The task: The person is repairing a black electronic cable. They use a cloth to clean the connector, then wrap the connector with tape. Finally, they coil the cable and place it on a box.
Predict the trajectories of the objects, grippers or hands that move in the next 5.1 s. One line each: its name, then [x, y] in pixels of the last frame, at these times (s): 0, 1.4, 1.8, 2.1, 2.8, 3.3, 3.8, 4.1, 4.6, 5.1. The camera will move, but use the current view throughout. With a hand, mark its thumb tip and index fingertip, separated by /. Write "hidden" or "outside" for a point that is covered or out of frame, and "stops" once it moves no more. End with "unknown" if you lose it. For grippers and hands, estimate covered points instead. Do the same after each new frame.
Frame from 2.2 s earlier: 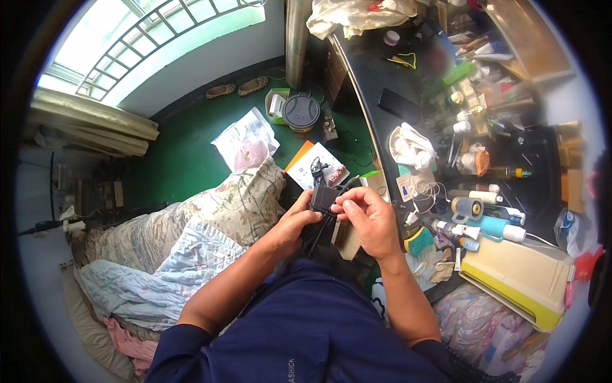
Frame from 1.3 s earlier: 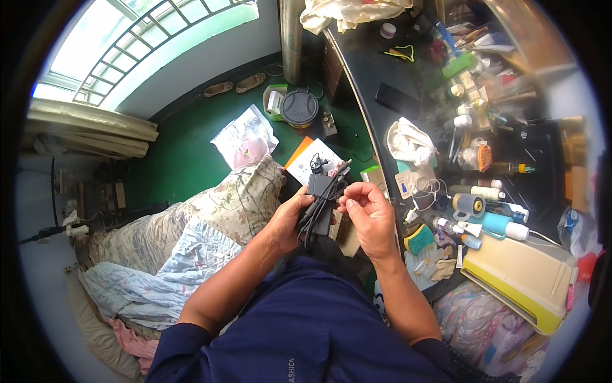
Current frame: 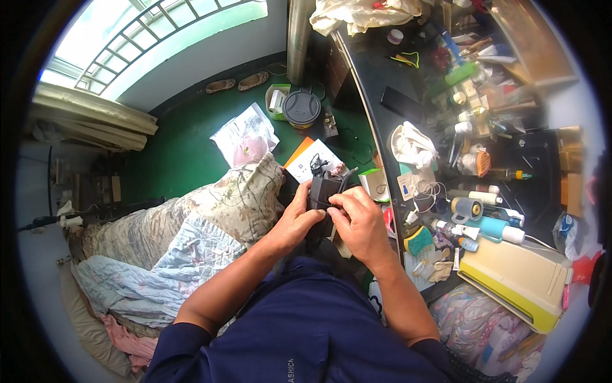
left hand: [321, 214]/[323, 183] [326, 207]/[328, 183] [334, 205]/[331, 181] [332, 202]/[329, 183] [322, 208]/[320, 187] [320, 211]/[317, 192] [320, 206]/[320, 195] [318, 204]/[322, 192] [315, 170]/[332, 179] [308, 184]/[317, 178]
right hand: [334, 210]/[334, 201] [343, 209]/[338, 203] [339, 214]/[336, 201] [336, 212]/[336, 201] [341, 199]/[339, 196] [327, 209]/[331, 205] [324, 217]/[328, 214] [328, 218]/[331, 210] [346, 207]/[359, 190] [311, 196]/[323, 188]

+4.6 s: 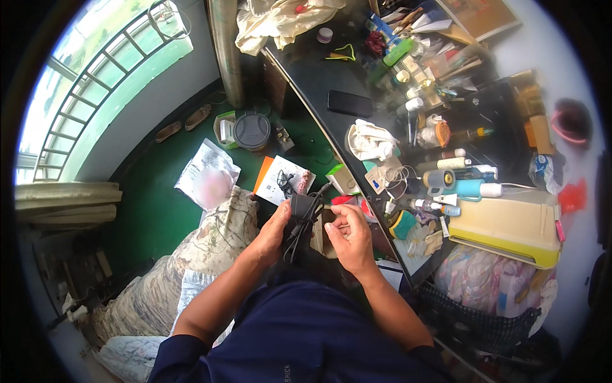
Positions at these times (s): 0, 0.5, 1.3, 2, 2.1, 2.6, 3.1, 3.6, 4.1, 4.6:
black power adapter with bundled cord: [302, 211] [300, 212] [351, 230] [336, 223] [331, 221] [323, 210] [324, 209] [331, 214] [337, 218] [327, 220]
left hand: [287, 204]/[305, 204] [285, 216]/[291, 205] [234, 202]/[242, 199] [235, 218]/[238, 214] [233, 222]/[235, 218] [236, 223]/[237, 218] [246, 224]/[245, 220] [253, 236]/[251, 231] [241, 251]/[239, 246] [212, 259]/[210, 254]
right hand: [327, 228]/[333, 208] [291, 226]/[299, 213] [344, 232]/[349, 231] [330, 229]/[335, 224] [325, 227]/[330, 222] [315, 219]/[322, 208] [319, 220]/[325, 211] [328, 224]/[333, 215] [333, 228]/[335, 216] [326, 230]/[328, 220]

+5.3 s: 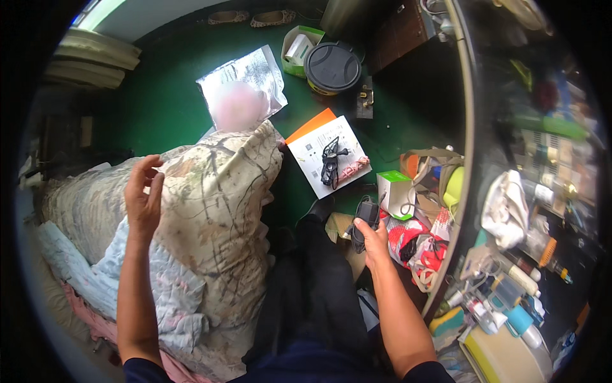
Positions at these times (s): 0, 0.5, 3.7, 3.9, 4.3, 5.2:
black power adapter with bundled cord: [366, 217] [350, 164] [304, 139] stops
thin dark gray cable: [382, 158] [382, 158] [398, 143] [396, 157] [391, 169] [379, 188]
left hand: [159, 175]/[158, 158] [158, 180]/[155, 164] [164, 168]/[155, 146] [177, 165]/[170, 144] [234, 167]/[244, 150] [290, 153]/[294, 144]
right hand: [357, 221]/[365, 217] [345, 174]/[355, 171] [410, 143]/[414, 136] [417, 151]/[420, 141] [407, 162]/[411, 149] [375, 199]/[377, 187]

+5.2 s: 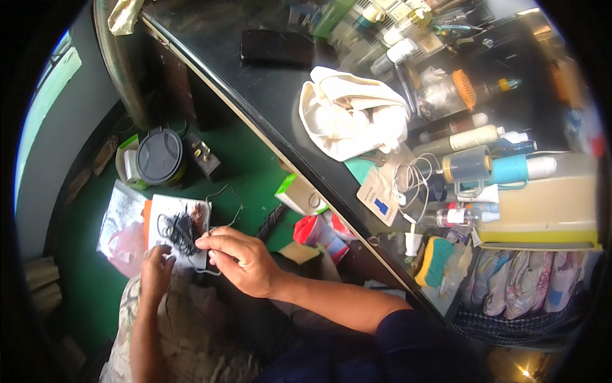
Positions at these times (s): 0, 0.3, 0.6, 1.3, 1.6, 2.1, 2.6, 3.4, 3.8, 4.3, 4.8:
thin dark gray cable: [218, 235] [260, 324] [341, 379] outside outside [364, 379] [375, 368] [420, 366] [420, 363] [420, 362] [436, 365]
crumpled beige wipe: [462, 263] [462, 263] [462, 263] [462, 263] [462, 263] [462, 263] [462, 263] [462, 263] [462, 263] [460, 254] [495, 341]
left hand: [171, 260]/[167, 251] [197, 296]/[206, 300] [234, 317]/[264, 322] [267, 340]/[275, 348] [296, 362]/[300, 370] outside outside outside outside [417, 378]/[417, 378] [439, 372]/[438, 372]
right hand: [216, 251]/[202, 242] [274, 319]/[258, 317] outside outside [395, 361]/[392, 352] [382, 347]/[380, 338] [376, 343]/[372, 336] [451, 273]/[457, 264] [451, 270]/[451, 264] [451, 263]/[453, 258] [480, 342]/[486, 329]

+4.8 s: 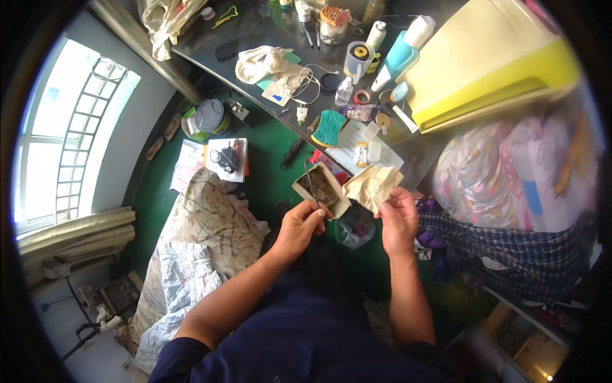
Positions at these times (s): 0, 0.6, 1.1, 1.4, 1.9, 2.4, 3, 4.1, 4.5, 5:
thin dark gray cable: [315, 199] [307, 201] [301, 201] [300, 202] [312, 214] [309, 218] [313, 221] [305, 215] [304, 222] [306, 221]
crumpled beige wipe: [371, 187] [350, 215] [350, 219] [362, 219] [350, 214] [338, 227] [348, 222] [342, 232] [341, 262] [347, 263]
left hand: [322, 211]/[326, 215] [331, 221]/[327, 214] [327, 222]/[321, 216] [325, 224]/[320, 216] [336, 236]/[335, 226] [332, 236]/[332, 230] [336, 242]/[338, 237] [340, 238]/[338, 220] [339, 235]/[340, 234] [337, 234]/[339, 237]
right hand: [384, 204]/[390, 190] [362, 239]/[370, 221] [372, 240]/[380, 223] [362, 238]/[370, 222] [338, 246]/[344, 228] [360, 223]/[367, 210] [348, 226]/[352, 224] [364, 247]/[359, 248] [351, 249]/[351, 247] [356, 244]/[358, 229]

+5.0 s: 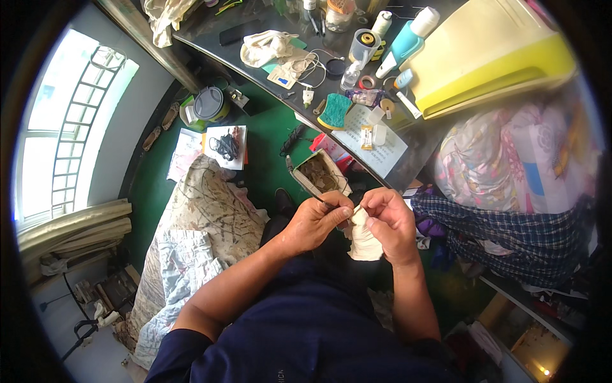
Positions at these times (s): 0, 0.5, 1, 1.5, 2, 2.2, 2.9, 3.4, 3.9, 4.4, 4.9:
crumpled beige wipe: [364, 237] [364, 230] [362, 230] [357, 224] [352, 219] [356, 201] [352, 189] [354, 189] [355, 194] [353, 205] [350, 213]
right hand: [368, 220]/[372, 204] [363, 214]/[366, 206] [359, 221]/[362, 211] [357, 224]/[358, 212] [357, 214]/[360, 211] stops

